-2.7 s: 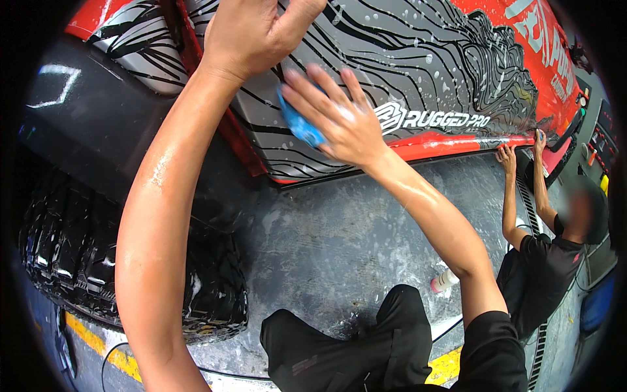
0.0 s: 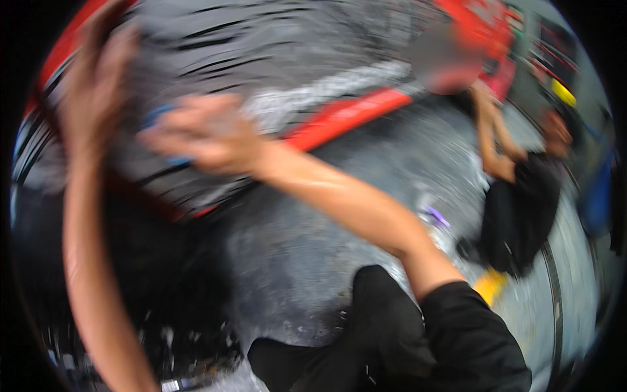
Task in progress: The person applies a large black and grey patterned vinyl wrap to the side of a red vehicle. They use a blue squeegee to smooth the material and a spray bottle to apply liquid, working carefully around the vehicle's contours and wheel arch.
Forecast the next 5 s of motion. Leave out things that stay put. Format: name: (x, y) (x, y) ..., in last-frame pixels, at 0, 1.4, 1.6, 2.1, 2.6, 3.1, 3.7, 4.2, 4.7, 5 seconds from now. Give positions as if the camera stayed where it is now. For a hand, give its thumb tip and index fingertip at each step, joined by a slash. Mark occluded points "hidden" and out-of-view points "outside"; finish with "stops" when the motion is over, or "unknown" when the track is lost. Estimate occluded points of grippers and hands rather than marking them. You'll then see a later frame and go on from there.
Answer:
blue clay bar: (165, 129) (196, 125) (192, 120) (187, 125) (188, 118) (259, 107) (233, 115) (233, 112) (241, 110) (232, 116)
left hand: (127, 41)/(130, 10) (152, 24)/outside (155, 24)/outside (155, 27)/outside (148, 28)/outside (151, 23)/outside (149, 34)/outside (156, 32)/outside stops
right hand: (178, 150)/(153, 141) (203, 141)/(171, 126) (206, 130)/(164, 125) (199, 137)/(159, 128) (199, 129)/(159, 118) (259, 118)/(225, 102) (244, 123)/(203, 108) (240, 118)/(205, 101) (246, 119)/(210, 100) (235, 128)/(198, 107)

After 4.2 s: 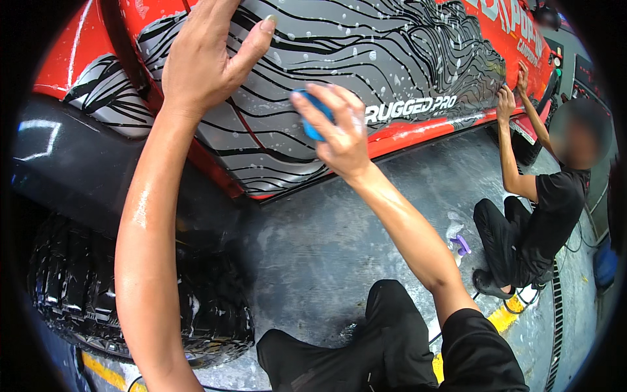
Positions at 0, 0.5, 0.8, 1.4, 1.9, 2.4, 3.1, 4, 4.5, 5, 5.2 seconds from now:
blue clay bar: (315, 115) (322, 115) (313, 118) (286, 120) (294, 132) (333, 123) (305, 146) (324, 130) (317, 141) (371, 164) (347, 206)
left hand: (266, 26)/outside (270, 26)/outside (269, 27)/outside (265, 28)/outside (262, 28)/outside (260, 27)/outside (262, 23)/outside (276, 30)/outside (265, 27)/outside (236, 33)/outside (241, 32)/outside
right hand: (318, 121)/(293, 99) (323, 124)/(298, 99) (311, 129)/(286, 102) (299, 131)/(263, 104) (307, 137)/(286, 114) (315, 115)/(333, 77) (288, 142)/(299, 102) (302, 139)/(305, 105) (298, 143)/(289, 116) (362, 155)/(381, 130) (351, 200)/(342, 188)

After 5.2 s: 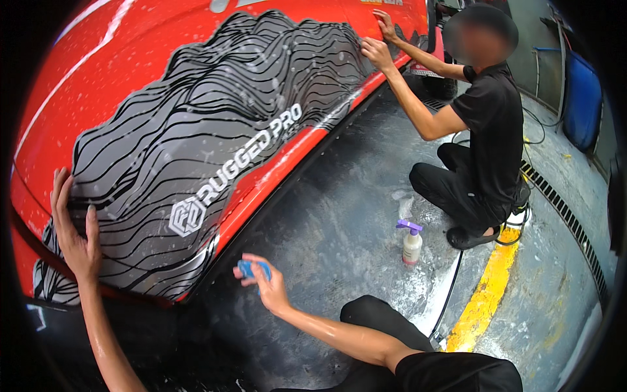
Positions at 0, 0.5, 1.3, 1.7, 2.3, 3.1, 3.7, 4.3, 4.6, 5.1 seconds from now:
blue clay bar: (255, 269) (263, 291) (249, 312) (104, 264) (114, 271) (117, 266) (80, 268) (76, 264) (84, 264) (87, 269)
left hand: (84, 207)/(69, 175) (253, 294)/(236, 283) (243, 315)/(253, 317) (115, 271)/(107, 270) (129, 276)/(113, 264) (132, 274)/(119, 261) (87, 271)/(79, 262) (90, 271)/(77, 259) (98, 269)/(85, 256) (95, 273)/(82, 267)
right hand: (252, 263)/(244, 255) (260, 292)/(262, 293) (250, 304)/(250, 303) (265, 285)/(266, 291) (268, 287)/(271, 294) (265, 293)/(269, 299) (267, 297)/(270, 302) (265, 302)/(269, 306) (266, 303)/(269, 307) (269, 297)/(272, 302)

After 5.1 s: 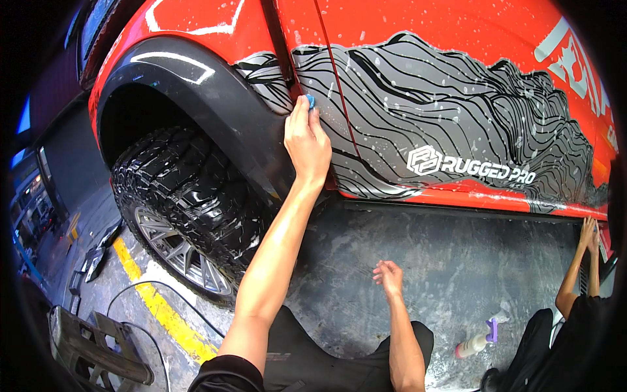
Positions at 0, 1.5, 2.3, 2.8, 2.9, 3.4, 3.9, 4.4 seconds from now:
blue clay bar: (310, 102) hidden hidden (314, 133) (303, 110) (325, 110) (336, 287) (348, 283)
left hand: (314, 111)/(305, 96) (306, 107)/(305, 101) (303, 110)/(303, 102) (301, 115)/(300, 116) (284, 97)/(288, 101) (312, 101)/(308, 106) (347, 282)/(344, 285) (338, 264)/(349, 284)
right hand: (379, 260)/(376, 265) (370, 262)/(367, 266) (366, 262)/(364, 266) (371, 265)/(369, 268) (368, 265)/(367, 268) (368, 268)/(368, 270) (358, 267)/(351, 277) (359, 260)/(353, 267)

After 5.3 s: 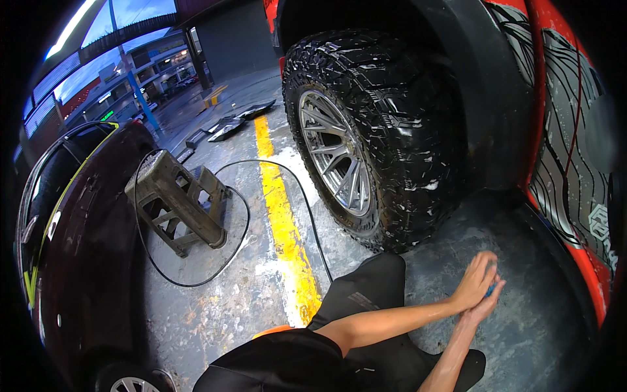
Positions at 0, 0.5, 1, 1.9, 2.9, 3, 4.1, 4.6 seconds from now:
blue clay bar: (491, 289) hidden hidden hidden hidden hidden hidden (459, 280)
left hand: (492, 267)/(492, 256) (459, 285)/(470, 295) (458, 274)/(471, 281) (466, 252)/(470, 266) (500, 263)/(504, 253) (497, 258)/(501, 244) (474, 246)/(477, 260) (460, 269)/(465, 279)
right hand: (506, 282)/(494, 274) (478, 279)/(477, 274) (481, 272)/(475, 273) (468, 267)/(479, 255) (501, 275)/(500, 257) (496, 273)/(495, 255) (464, 265)/(477, 253) (459, 280)/(461, 274)

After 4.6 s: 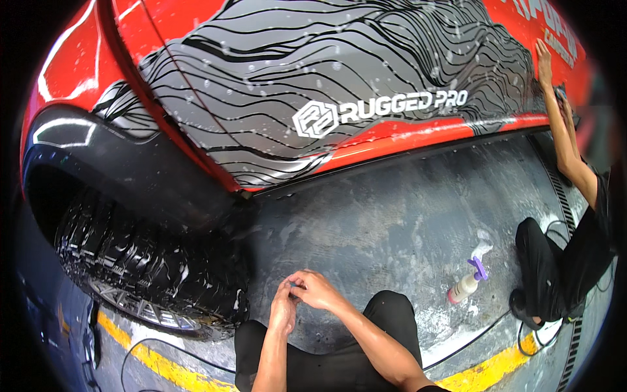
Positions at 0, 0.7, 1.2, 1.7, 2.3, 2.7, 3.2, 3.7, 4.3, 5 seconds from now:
blue clay bar: (293, 285) (285, 276) (293, 265) (310, 257) (307, 254) (312, 254) (299, 249) (301, 253) (218, 65) (215, 56)
left hand: (283, 280)/(296, 278) (285, 272)/(293, 274) (294, 265)/(302, 264) (311, 265)/(303, 264) (309, 265)/(302, 260) (310, 261)/(306, 265) (291, 253)/(292, 266) (298, 255)/(290, 267) (103, 71)/(95, 66) (86, 102)/(75, 86)
right hand: (291, 286)/(289, 280) (287, 285)/(278, 267) (299, 262)/(289, 258) (318, 250)/(300, 256) (307, 251)/(302, 250) (314, 252)/(312, 251) (301, 256)/(298, 259) (302, 261)/(304, 263) (215, 74)/(223, 62) (209, 59)/(227, 54)

